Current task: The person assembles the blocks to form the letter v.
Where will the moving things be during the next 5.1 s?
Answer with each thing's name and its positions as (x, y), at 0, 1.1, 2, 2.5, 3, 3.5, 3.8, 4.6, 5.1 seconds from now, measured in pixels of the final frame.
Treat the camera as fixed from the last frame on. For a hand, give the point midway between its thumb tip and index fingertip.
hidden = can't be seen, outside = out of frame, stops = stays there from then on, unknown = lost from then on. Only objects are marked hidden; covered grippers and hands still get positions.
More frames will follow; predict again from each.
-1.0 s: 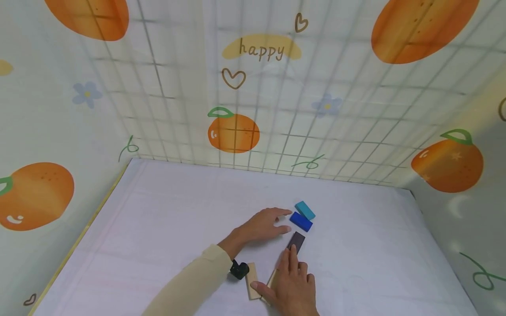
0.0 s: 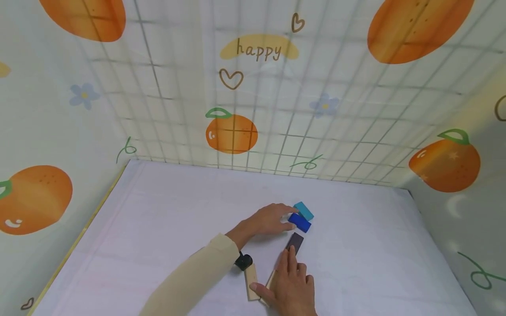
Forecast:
dark blue block: (300, 223) (300, 223) (301, 221) (300, 217) (299, 217) (298, 218) (296, 218) (292, 217) (280, 210)
left hand: (310, 216) (313, 216) (313, 216) (310, 214) (311, 214) (310, 214) (310, 215) (306, 214) (295, 208)

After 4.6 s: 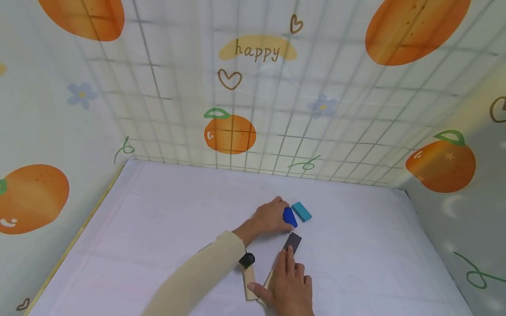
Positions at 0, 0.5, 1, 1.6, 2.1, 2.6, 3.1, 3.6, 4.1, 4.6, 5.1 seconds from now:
dark blue block: (290, 217) (278, 211) (269, 210) (262, 214) (256, 221) (250, 228) (247, 236) (248, 243) (249, 248) (247, 251) (244, 252)
left hand: (304, 214) (293, 208) (284, 208) (279, 211) (272, 218) (268, 225) (265, 234) (267, 240) (268, 244) (266, 248) (261, 249)

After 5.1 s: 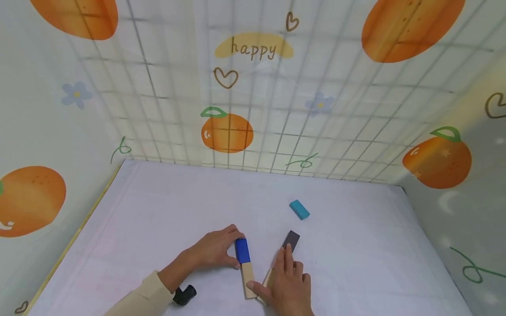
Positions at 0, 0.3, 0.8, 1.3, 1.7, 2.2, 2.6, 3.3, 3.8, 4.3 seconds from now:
left hand: (260, 248) (260, 248) (260, 248) (261, 248) (259, 246) (266, 255) (268, 260) (268, 259) (270, 240) (279, 221)
right hand: (281, 261) (280, 262) (281, 262) (281, 261) (281, 261) (293, 259) (294, 260) (293, 260) (289, 262) (286, 264)

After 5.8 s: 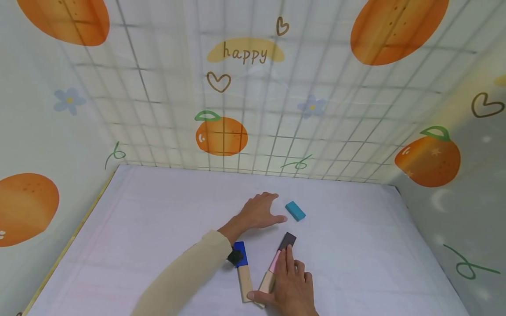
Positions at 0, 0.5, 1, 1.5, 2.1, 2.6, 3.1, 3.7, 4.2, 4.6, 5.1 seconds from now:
left hand: (296, 204) (302, 206) (306, 208) (307, 210) (307, 210) (309, 209) (308, 208) (304, 204) (304, 205) (305, 208) (302, 208)

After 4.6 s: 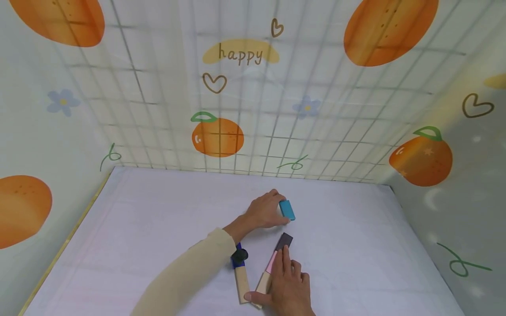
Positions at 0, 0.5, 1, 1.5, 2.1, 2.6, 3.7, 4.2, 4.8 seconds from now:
teal block: (287, 210) (283, 210) (275, 214) (267, 213) (257, 217) (249, 221) (235, 228) (233, 231) (231, 232)
left hand: (301, 207) (298, 208) (290, 211) (283, 211) (273, 213) (265, 217) (253, 225) (251, 227) (249, 228)

